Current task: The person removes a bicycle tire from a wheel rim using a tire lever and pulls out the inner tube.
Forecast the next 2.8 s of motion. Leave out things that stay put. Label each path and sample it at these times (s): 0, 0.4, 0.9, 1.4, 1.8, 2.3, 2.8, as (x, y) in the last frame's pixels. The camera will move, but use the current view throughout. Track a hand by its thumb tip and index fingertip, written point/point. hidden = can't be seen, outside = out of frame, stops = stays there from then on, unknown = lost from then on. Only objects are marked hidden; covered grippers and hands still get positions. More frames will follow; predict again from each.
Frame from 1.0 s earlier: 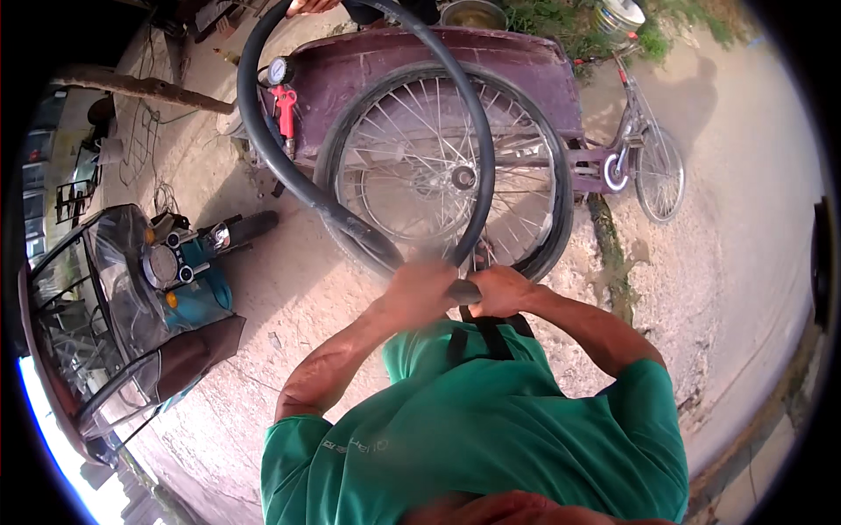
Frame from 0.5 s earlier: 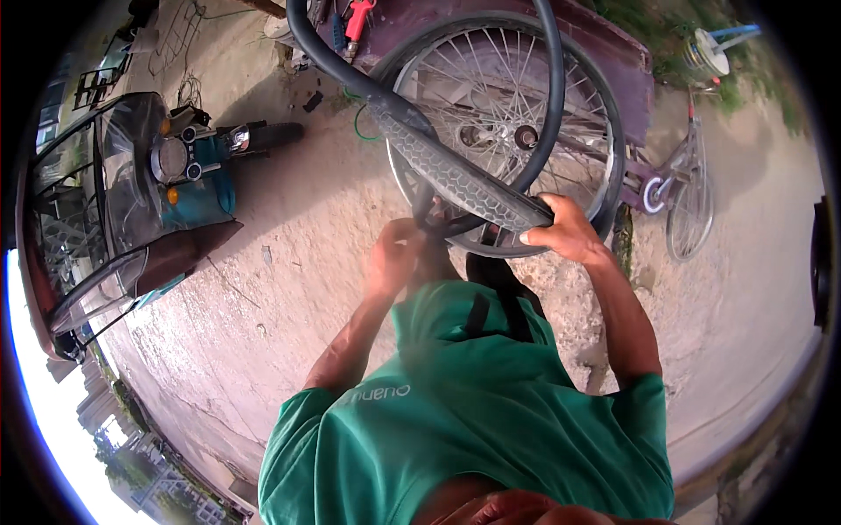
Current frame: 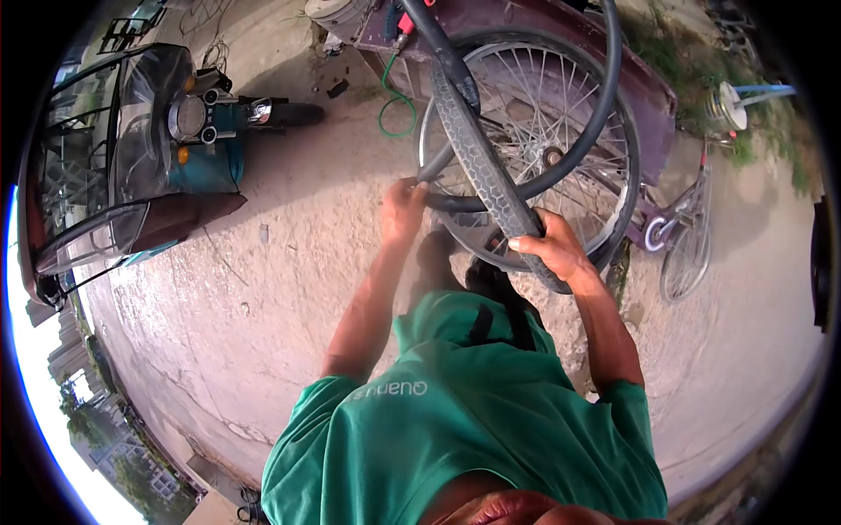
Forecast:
black rubber inner tube: (513, 112) (521, 115) (510, 133) (529, 112) (555, 123) (573, 126) (575, 172)
left hand: (421, 187)/(414, 183) (431, 204)/(437, 207) (373, 206)/(380, 208) (441, 239)/(445, 242) (481, 238)/(484, 227) (426, 198)/(435, 196) (537, 143)/(550, 147)
right hand: (513, 242)/(509, 227) (506, 266)/(509, 242) (497, 266)/(505, 244) (495, 261)/(514, 248) (493, 211)/(491, 211) (551, 231)/(543, 233) (541, 310)/(529, 298)

